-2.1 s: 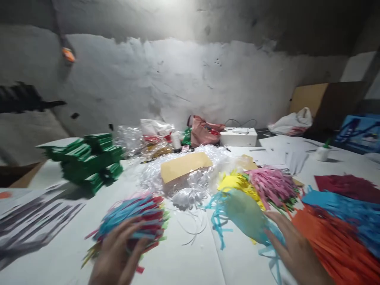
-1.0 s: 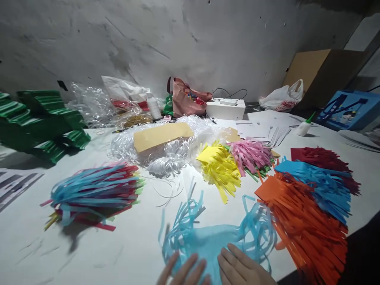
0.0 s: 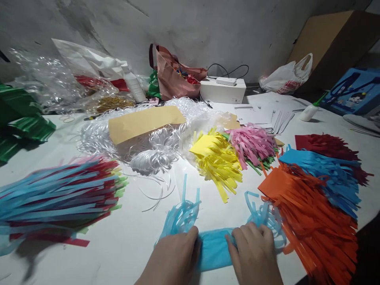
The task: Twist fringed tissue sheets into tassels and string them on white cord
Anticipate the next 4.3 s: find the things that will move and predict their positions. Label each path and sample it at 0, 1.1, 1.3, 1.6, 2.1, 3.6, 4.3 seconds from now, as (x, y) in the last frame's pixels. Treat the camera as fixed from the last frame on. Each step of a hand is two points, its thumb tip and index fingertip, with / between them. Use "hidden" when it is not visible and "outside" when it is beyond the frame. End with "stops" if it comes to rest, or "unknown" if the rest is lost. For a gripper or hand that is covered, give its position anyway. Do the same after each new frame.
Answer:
light blue fringed tissue sheet: (214, 248) (214, 258) (211, 256) (211, 255) (210, 259) (207, 257) (216, 261)
left hand: (192, 240)/(193, 249) (190, 270)/(198, 271) (187, 261)/(191, 266) (188, 250)/(191, 260) (195, 266)/(203, 263) (201, 260)/(205, 269) (196, 261)/(201, 273)
right hand: (234, 232)/(233, 241) (238, 260)/(234, 270) (231, 239)/(232, 253) (230, 234)/(233, 248) (221, 260)/(222, 274) (214, 261)/(214, 273) (241, 252)/(236, 262)

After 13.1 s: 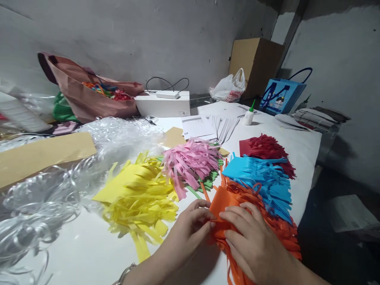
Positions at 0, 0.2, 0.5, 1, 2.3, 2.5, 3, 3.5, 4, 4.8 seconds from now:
orange fringed tissue sheet: (223, 207) (223, 208) (222, 207) (217, 216) (338, 110) outside hidden hidden hidden outside
left hand: (213, 221)/(218, 227) (213, 223)/(219, 228) (216, 230)/(221, 226) (213, 225)/(215, 210) (202, 210)/(202, 205) (220, 217)/(205, 178) unknown
right hand: (228, 238)/(225, 242) (232, 230)/(228, 241) (232, 225)/(228, 237) (217, 219)/(205, 208) outside/(361, 95) outside unknown

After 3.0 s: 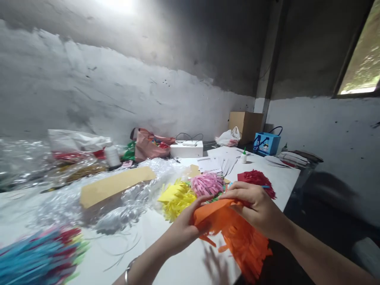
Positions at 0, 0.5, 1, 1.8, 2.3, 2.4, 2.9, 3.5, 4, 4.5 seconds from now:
orange fringed tissue sheet: (217, 212) (167, 250) outside outside outside outside outside outside outside outside
left hand: (211, 226)/(214, 200) outside/(148, 268) outside outside outside outside outside outside outside outside
right hand: (229, 202)/(217, 203) (183, 242)/(182, 238) (179, 262)/(169, 258) (197, 273)/(181, 274) outside outside outside (168, 269)/(169, 282) outside outside

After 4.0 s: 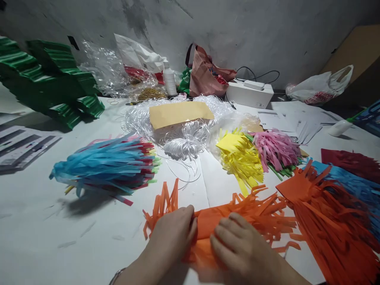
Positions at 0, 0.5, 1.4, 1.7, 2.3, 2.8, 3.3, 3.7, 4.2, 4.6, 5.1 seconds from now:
orange fringed tissue sheet: (207, 228) (206, 230) (214, 235) (212, 232) (206, 230) (210, 232) (213, 229) (208, 230) (207, 233) (212, 230) (214, 227)
left hand: (190, 217)/(189, 229) (182, 216)/(185, 225) (201, 238)/(205, 238) (193, 227)/(195, 239) (192, 223)/(193, 230) (201, 229)/(199, 240) (192, 223)/(193, 234) (195, 228)/(199, 237) (198, 227)/(199, 234) (194, 226)/(197, 236) (197, 222)/(199, 229)
right hand: (222, 240)/(215, 240) (225, 242)/(219, 234) (232, 239)/(226, 235) (230, 217)/(230, 227) (219, 232)/(220, 239) (223, 232)/(222, 238) (231, 215)/(230, 221) (217, 228)/(220, 237) (212, 226)/(214, 236) (230, 223)/(227, 230) (226, 218)/(225, 223)

